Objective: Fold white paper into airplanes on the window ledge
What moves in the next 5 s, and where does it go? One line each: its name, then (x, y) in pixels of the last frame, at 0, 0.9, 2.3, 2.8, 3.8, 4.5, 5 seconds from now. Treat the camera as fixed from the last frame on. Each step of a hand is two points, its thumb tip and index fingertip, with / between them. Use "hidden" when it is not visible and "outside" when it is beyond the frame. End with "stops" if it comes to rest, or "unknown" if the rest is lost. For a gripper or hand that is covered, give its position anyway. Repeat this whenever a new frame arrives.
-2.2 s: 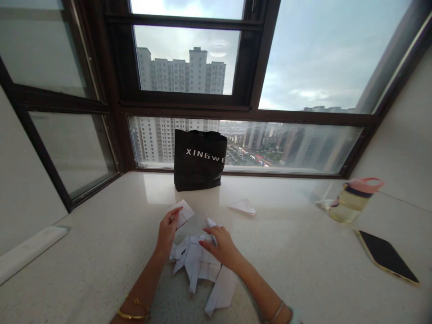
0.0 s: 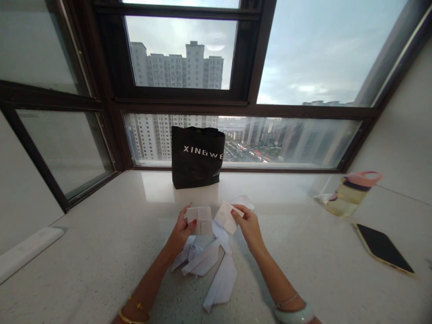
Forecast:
white folded paper square: (199, 220) (210, 228) (204, 232) (236, 212) (248, 215) stops
white folded paper square: (226, 217) (212, 221) hidden hidden hidden hidden hidden
white paper airplane: (221, 237) (221, 237) (221, 237) (221, 237) (212, 229) (200, 218) (192, 203)
left hand: (197, 221)/(191, 205) (205, 227)/(200, 214) (211, 235)/(213, 250) (192, 214)/(205, 220) (174, 210)/(190, 213) (194, 219)/(194, 218) (185, 213)/(184, 211)
right hand: (231, 211)/(229, 209) (218, 217)/(213, 210) (211, 225)/(211, 229) (239, 210)/(242, 219) (219, 233)/(223, 225) (207, 225)/(209, 221) (197, 241)/(204, 238)

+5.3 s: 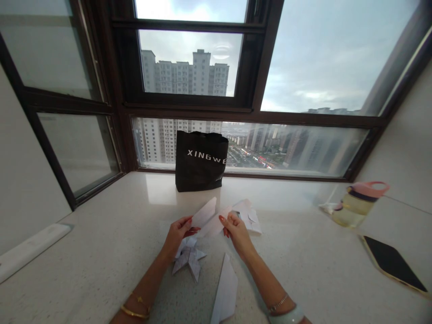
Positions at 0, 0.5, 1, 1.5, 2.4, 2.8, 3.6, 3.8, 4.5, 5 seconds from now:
white paper airplane: (204, 213) (211, 226) (209, 229) (208, 232) (213, 246) (216, 247) (224, 256) (240, 247) (249, 238) (254, 239)
left hand: (193, 220)/(194, 218) (204, 230)/(204, 227) (202, 235)/(206, 229) (200, 234)/(203, 239) (208, 242)/(213, 247) (212, 246)/(215, 248) (215, 247)/(216, 252) (212, 242)/(215, 237) (188, 227)/(187, 230) (189, 245)/(180, 243)
right hand: (221, 217)/(224, 225) (217, 220)/(222, 223) (214, 230)/(212, 232) (214, 230)/(212, 224) (229, 249)/(233, 250) (228, 247)/(224, 240) (234, 252)/(239, 258) (251, 246)/(257, 252) (264, 238)/(270, 228) (205, 250)/(206, 243)

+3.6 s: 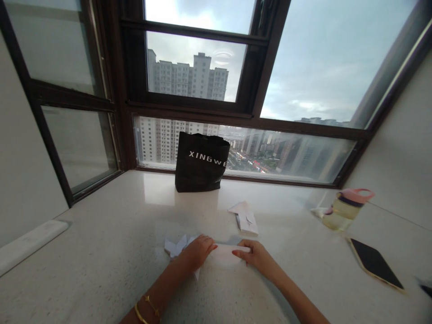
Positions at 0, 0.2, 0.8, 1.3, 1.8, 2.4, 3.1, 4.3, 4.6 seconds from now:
white paper airplane: (226, 254) (239, 246) (247, 238) (253, 239) stops
white origami butterfly: (196, 272) (196, 272) (196, 272) (196, 272) (196, 272) (196, 272) (200, 216) (203, 216) (192, 208)
white origami butterfly: hidden hidden (181, 245) (188, 243) (193, 240) (211, 222) (221, 216) (200, 250) (201, 256)
left hand: (216, 246)/(216, 252) (212, 241)/(215, 236) (189, 227)/(187, 229) (189, 244)/(180, 242) (194, 223)/(190, 224) (197, 241)/(189, 240) (195, 221)/(190, 214) (199, 224)/(196, 216) (186, 215)/(179, 214)
right hand: (233, 252)/(237, 258) (249, 246)/(254, 252) (260, 238)/(266, 230) (205, 250)/(206, 242) (202, 237)/(199, 235) (212, 225)/(217, 235) (220, 221)/(219, 222) (211, 229)/(215, 219) (197, 271)/(200, 253)

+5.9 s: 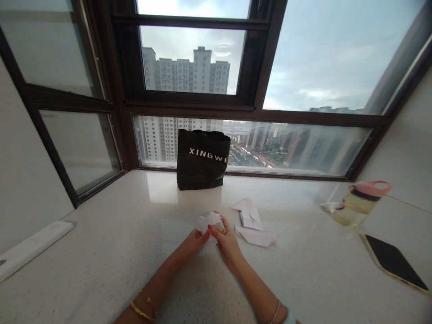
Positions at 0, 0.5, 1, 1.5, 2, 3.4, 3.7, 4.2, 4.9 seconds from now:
white origami butterfly: (210, 221) (204, 227) (202, 232) (200, 231) (197, 235) (259, 260) (261, 257) (265, 257) (265, 257)
left hand: (208, 229)/(212, 222) (202, 222)/(210, 220) (205, 229)/(204, 248) (206, 229)/(209, 241) (205, 234)/(205, 243) (218, 263)/(220, 243) (212, 243)/(218, 235) (205, 232)/(209, 225) (196, 224)/(189, 233)
right hand: (211, 228)/(215, 213) (212, 227)/(210, 214) (209, 237)/(202, 220) (208, 234)/(203, 227) (205, 240)/(199, 225) (256, 251)/(265, 259) (264, 253)/(268, 257) (263, 240)/(270, 238) (193, 250)/(199, 226)

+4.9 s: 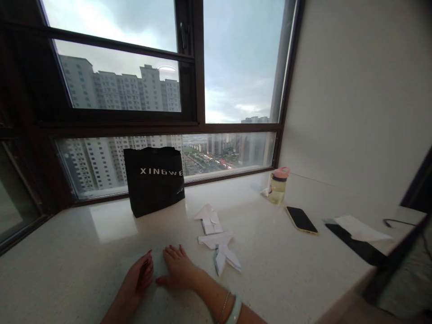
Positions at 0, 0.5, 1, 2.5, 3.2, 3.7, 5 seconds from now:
left hand: (154, 254)/(148, 268) (158, 256)/(156, 261) (157, 257)/(159, 257) stops

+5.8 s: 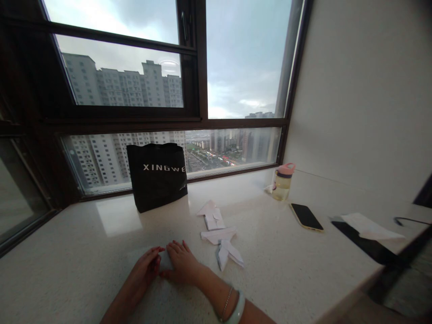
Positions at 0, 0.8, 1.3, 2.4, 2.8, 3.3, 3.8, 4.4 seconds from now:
white folded paper heart: (207, 209) (207, 209) (207, 209) (196, 214) (192, 216) (157, 246) (165, 242) (154, 207)
white folded paper square: (215, 220) (215, 220) (215, 220) hidden hidden (188, 256) (191, 253) (169, 231)
white paper airplane: (218, 236) (218, 236) (218, 236) (218, 236) (218, 236) (218, 236) (210, 243) hidden
left hand: (162, 252)/(163, 251) (162, 252)/(163, 251) (162, 251)/(164, 251) (162, 251)/(163, 251) (162, 251)/(164, 250) (150, 245)/(153, 245) (168, 252)/(163, 242) (159, 223)/(163, 213)
right hand: (160, 279)/(164, 249) (160, 278)/(164, 249) (160, 278)/(164, 249) (191, 216)/(194, 206) (195, 223)/(199, 213) (179, 252)/(181, 232) (210, 258)/(215, 239) (176, 217)/(171, 211)

